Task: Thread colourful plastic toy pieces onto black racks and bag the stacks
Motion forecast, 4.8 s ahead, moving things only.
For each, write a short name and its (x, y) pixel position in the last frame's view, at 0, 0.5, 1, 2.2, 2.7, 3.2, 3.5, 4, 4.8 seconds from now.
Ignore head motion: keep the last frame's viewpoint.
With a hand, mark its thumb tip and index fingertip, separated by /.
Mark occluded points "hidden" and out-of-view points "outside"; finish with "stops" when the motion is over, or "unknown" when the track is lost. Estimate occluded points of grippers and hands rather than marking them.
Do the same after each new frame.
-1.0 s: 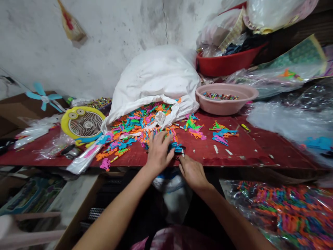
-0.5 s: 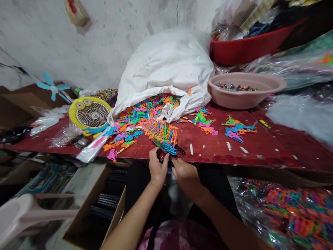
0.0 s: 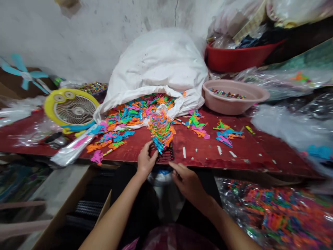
black rack loaded with colourful toy pieces: (162, 136) (163, 131) (163, 129) (159, 130) (158, 130) (156, 133) (154, 136) (149, 137) (152, 135)
bunch of orange and blue toy pieces: (230, 133) (230, 133) (223, 131) (183, 150) (187, 140) (174, 149) (170, 155) (167, 157) (165, 149)
left hand: (158, 151)/(155, 142) (157, 147)/(157, 139) (155, 144)/(157, 140) (177, 168)/(180, 175) (172, 162)/(168, 153) (162, 164)/(162, 158) (158, 167)/(160, 163) (158, 167)/(156, 159) (157, 151)/(155, 152)
right hand: (176, 172)/(169, 163) (239, 134)/(237, 131) (228, 132)/(226, 130) (194, 151)/(190, 139) (177, 152)/(180, 155) (169, 156)/(170, 154) (165, 160)/(164, 158) (165, 160)/(162, 158) (162, 157)/(162, 157)

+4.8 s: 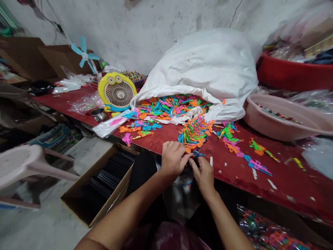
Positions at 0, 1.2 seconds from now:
bunch of orange and blue toy pieces: (196, 152) (207, 152)
left hand: (192, 153)/(187, 153) (191, 169)/(189, 160)
right hand: (190, 159)/(190, 159) (201, 157)/(202, 163)

